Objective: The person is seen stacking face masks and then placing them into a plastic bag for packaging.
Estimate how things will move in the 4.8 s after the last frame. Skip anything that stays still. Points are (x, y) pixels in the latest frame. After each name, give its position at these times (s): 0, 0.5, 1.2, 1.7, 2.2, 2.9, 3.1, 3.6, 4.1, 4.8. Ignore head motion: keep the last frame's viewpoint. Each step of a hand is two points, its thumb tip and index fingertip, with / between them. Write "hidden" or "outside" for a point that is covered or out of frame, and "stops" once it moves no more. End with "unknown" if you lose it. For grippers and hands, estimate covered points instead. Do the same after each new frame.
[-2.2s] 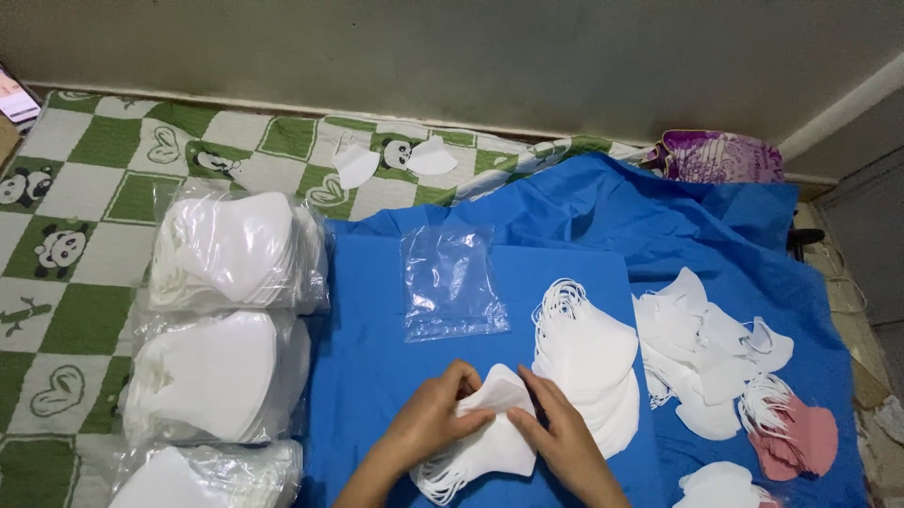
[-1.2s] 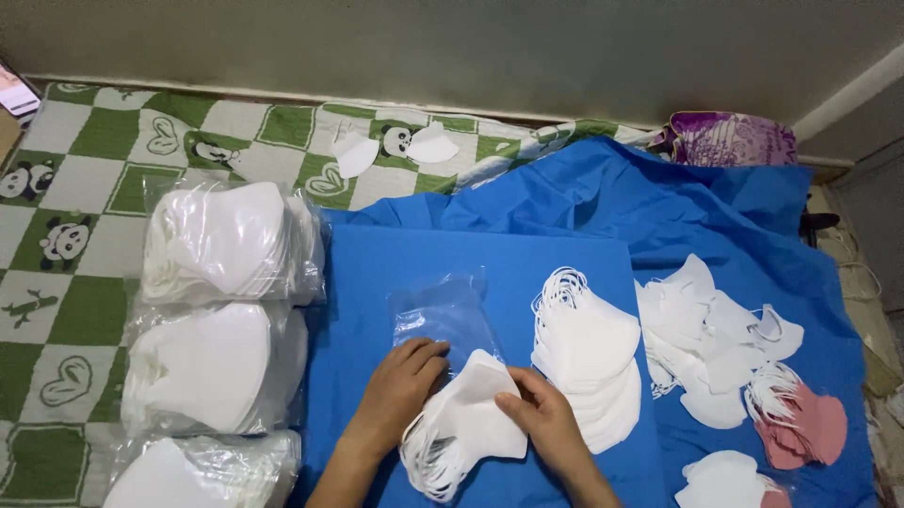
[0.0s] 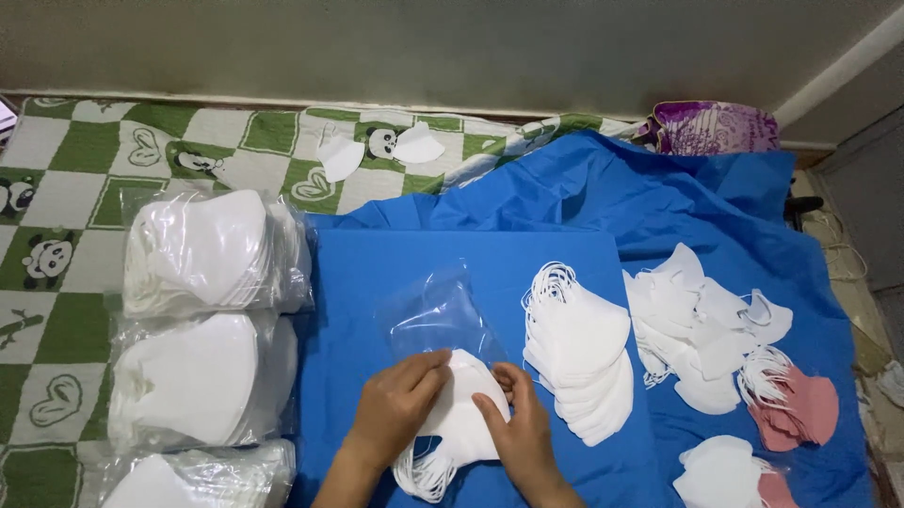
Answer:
stack of white face masks: (459, 416) (459, 401) (461, 386) (465, 369) (469, 355) (456, 336) (456, 335) (456, 333) (456, 329) (465, 333)
clear plastic bag: (441, 319) (436, 308) (439, 305) (440, 299) (421, 290) stops
left hand: (441, 381)/(441, 371) (434, 380)/(437, 361) (426, 372)/(426, 365) (421, 370)/(420, 364) (425, 377)/(422, 364) (424, 384)/(433, 367) (417, 398)/(424, 375) (438, 396)/(440, 378) (432, 381)/(425, 359) (464, 378)/(452, 326)
right hand: (476, 401)/(495, 369) (484, 380)/(497, 356) (475, 404)/(488, 353) (485, 409)/(462, 371) (460, 402)/(441, 352) (438, 366)/(419, 324) (440, 379)/(420, 325) (440, 371)/(422, 326) (453, 379)/(447, 330) (514, 365)/(524, 306)

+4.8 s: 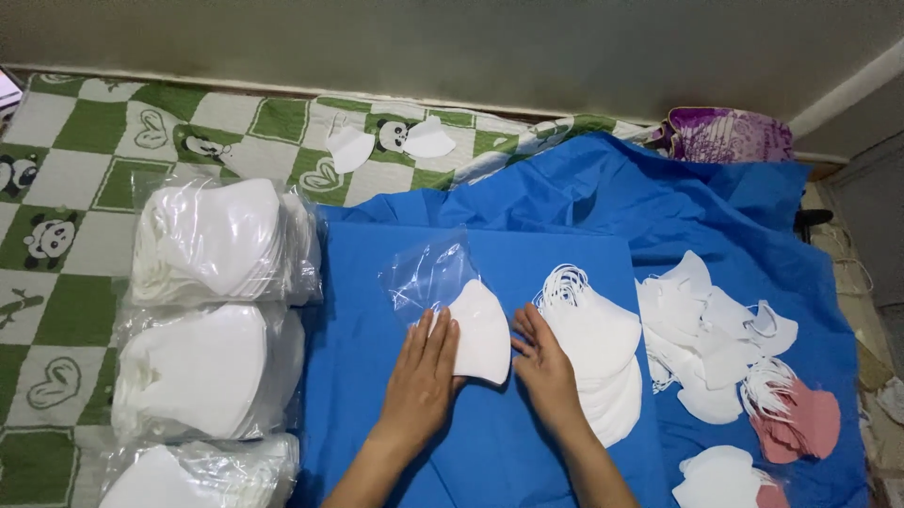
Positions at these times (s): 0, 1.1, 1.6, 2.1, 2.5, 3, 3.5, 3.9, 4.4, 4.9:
stack of white face masks: (469, 332) (473, 374) (474, 354) (476, 342) (474, 346) (476, 334) (467, 323) (472, 323) (472, 317) (468, 312)
clear plastic bag: (429, 284) (460, 331) (467, 337) (470, 334) (471, 341) (472, 332) (462, 328) (467, 331) (468, 326) (464, 321)
left hand: (466, 377)/(456, 323) (460, 416)/(460, 364) (464, 393)/(480, 364) (470, 409)/(474, 362) (422, 418)/(410, 374) (430, 402)/(423, 359) (422, 398)/(414, 349) (425, 376)/(424, 346) (430, 374)/(432, 346) (441, 363)/(439, 310)
right hand: (517, 365)/(528, 307) (505, 446)/(475, 376) (484, 417)/(474, 386) (485, 445)/(468, 440) (435, 423)/(426, 397) (441, 397)/(434, 374) (426, 379)/(423, 359) (484, 373)/(479, 340) (485, 365)/(483, 325) (485, 357)/(486, 311)

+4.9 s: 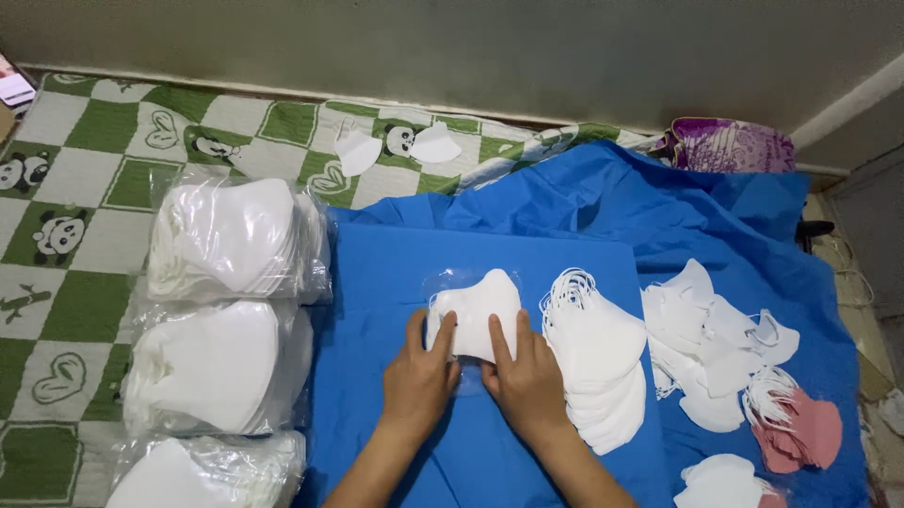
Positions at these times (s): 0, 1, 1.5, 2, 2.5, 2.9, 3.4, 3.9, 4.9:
stack of white face masks: (476, 317) (482, 331) (483, 333) (487, 336) (489, 336) (489, 338) (489, 340) (488, 341) (484, 351)
clear plastic bag: (475, 326) (482, 343) (481, 342) (484, 344) (483, 344) (485, 346) (486, 346) (485, 349) (483, 358)
left hand: (448, 367)/(448, 315) (450, 389)/(460, 352) (477, 392)/(489, 366) (480, 395)/(493, 369) (476, 396)/(493, 371) (493, 417)/(484, 399) (479, 419)/(476, 414) (463, 429)/(460, 422) (442, 437)/(444, 432)
right hand: (493, 362)/(495, 317) (534, 409)/(542, 379) (534, 405)/(540, 397) (530, 427)/(534, 422) (522, 415)/(523, 404) (524, 436)/(522, 419) (516, 437)/(517, 430) (518, 433)/(516, 427) (511, 447)/(508, 439)

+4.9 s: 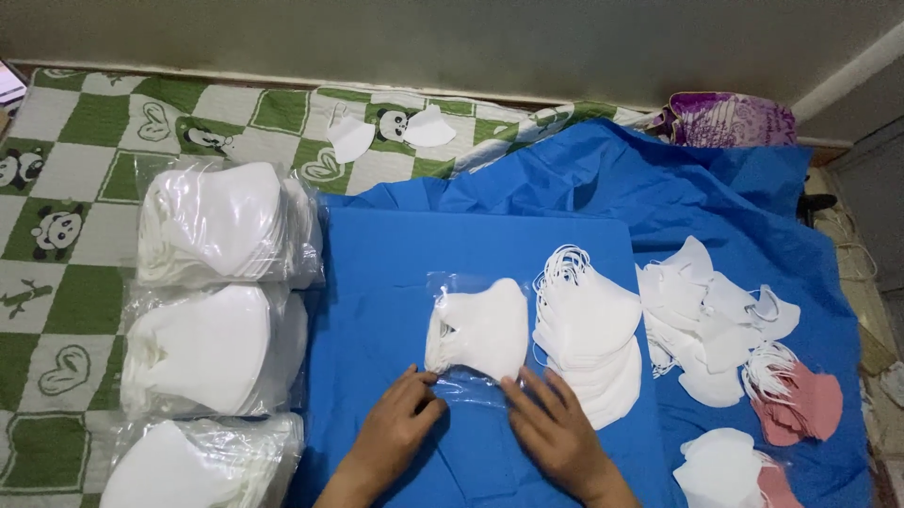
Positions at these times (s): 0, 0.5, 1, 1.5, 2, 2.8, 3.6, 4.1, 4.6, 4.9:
stack of white face masks: (480, 330) (474, 334) (479, 338) (483, 344) (479, 343) (479, 345) (483, 369) (475, 378) (506, 478) (177, 408)
clear plastic bag: (479, 337) (471, 341) (476, 344) (480, 343) (477, 341) (478, 342) (478, 365) (472, 377) (506, 478) (177, 413)
left hand: (440, 414)/(442, 410) (435, 422)/(433, 417) (426, 415)/(424, 403) (431, 389)/(426, 385) (426, 372)/(425, 372) (443, 371)/(425, 350) (457, 394)/(446, 347) (457, 414)/(420, 346) (471, 475)/(488, 451) (115, 408)/(100, 383)
right hand: (509, 423)/(506, 415) (508, 425)/(505, 417) (514, 432)/(509, 418) (517, 407)/(508, 394) (517, 380)/(509, 379) (514, 379)/(527, 351) (514, 401)/(513, 368) (514, 410)/(510, 373) (518, 494)/(486, 464) (581, 354)/(575, 329)

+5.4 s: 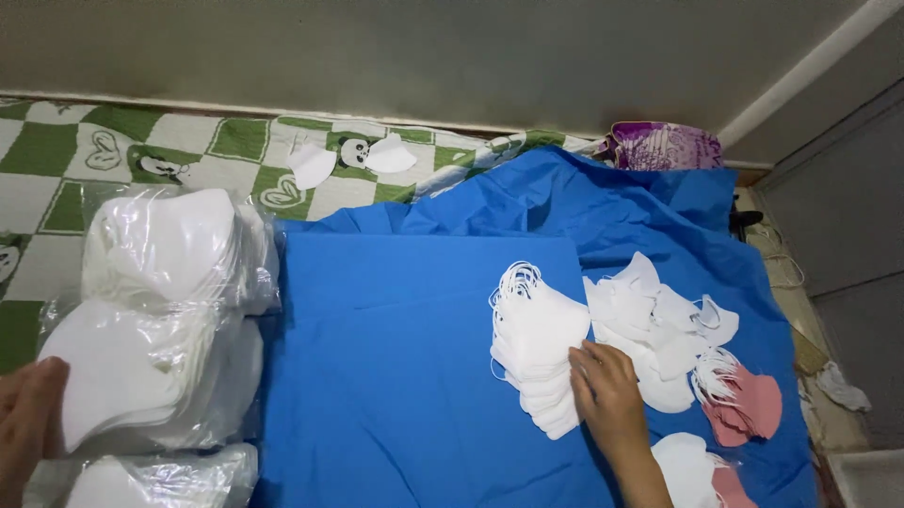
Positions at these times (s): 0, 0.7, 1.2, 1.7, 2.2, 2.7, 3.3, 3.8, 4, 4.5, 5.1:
white face mask: (551, 326) (545, 324) (561, 328) (427, 349) (431, 352) (432, 354) (432, 354) (432, 356) (427, 344) (427, 344) hidden
white face mask: hidden hidden (527, 320) (527, 320) (527, 320) (527, 320) (534, 317) (544, 314) (549, 337) (454, 367) (432, 351)
left hand: (45, 367)/(64, 376) (435, 445)/(432, 403) (448, 403)/(433, 359) (393, 358)/(377, 320) (389, 350)/(383, 331) (391, 348)/(388, 329) (390, 350)/(390, 332) (390, 354)/(388, 334) (433, 384)/(400, 314) (389, 370)/(389, 363) (378, 356)/(372, 340)
right hand: (570, 375)/(572, 351) (557, 367)/(554, 351) (608, 362)/(612, 347) (466, 345)/(470, 314) (493, 353)/(494, 323) (547, 375)/(546, 347) (550, 371)/(551, 348) (578, 360)/(575, 339) (598, 388)/(595, 358) (497, 378)/(506, 340) (480, 364)/(467, 326)

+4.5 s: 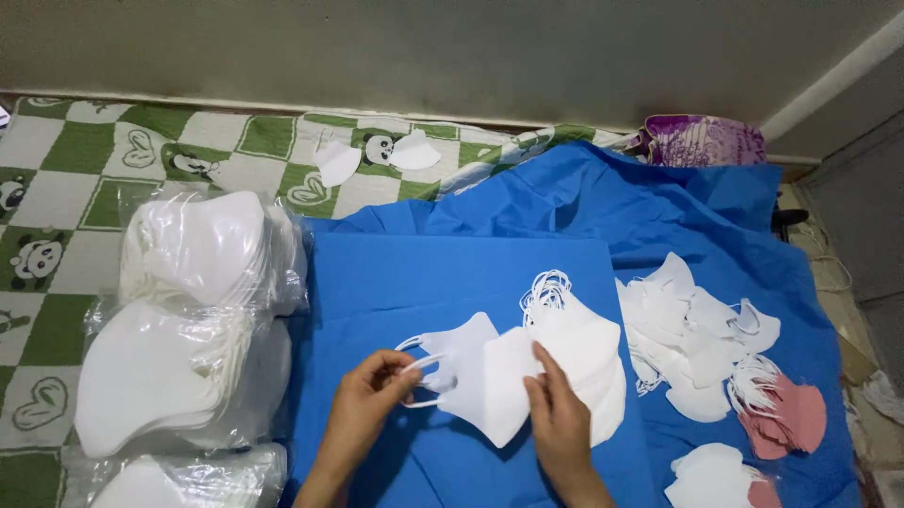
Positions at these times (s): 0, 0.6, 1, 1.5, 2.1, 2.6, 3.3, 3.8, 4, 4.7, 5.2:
white face mask: (492, 384) (465, 361) (469, 359) (468, 358) (467, 359) (467, 358) (469, 360) (464, 349) (464, 349) hidden hidden
white face mask: (579, 339) (579, 339) (579, 339) (579, 339) (582, 337) (581, 336) (583, 338) (594, 381) (542, 429) (474, 378) (467, 364)
left hand: (418, 377)/(419, 369) (406, 360)/(400, 343) (410, 357)/(397, 340) (416, 366)/(412, 345) (423, 367)/(416, 343) (423, 367)/(416, 343) (422, 365)/(417, 344) (473, 393)/(451, 326) (508, 435)/(496, 361) (410, 366)/(407, 350) (405, 359)/(405, 345)
right hand: (528, 387)/(538, 348) (509, 370)/(496, 331) (567, 386)/(574, 351) (577, 383)/(576, 363) (552, 386)/(573, 356) (563, 369)/(565, 353) (576, 373)/(576, 360) (659, 390)/(677, 361) (595, 402)/(599, 367) (511, 381)/(504, 352) (510, 370)/(497, 338)

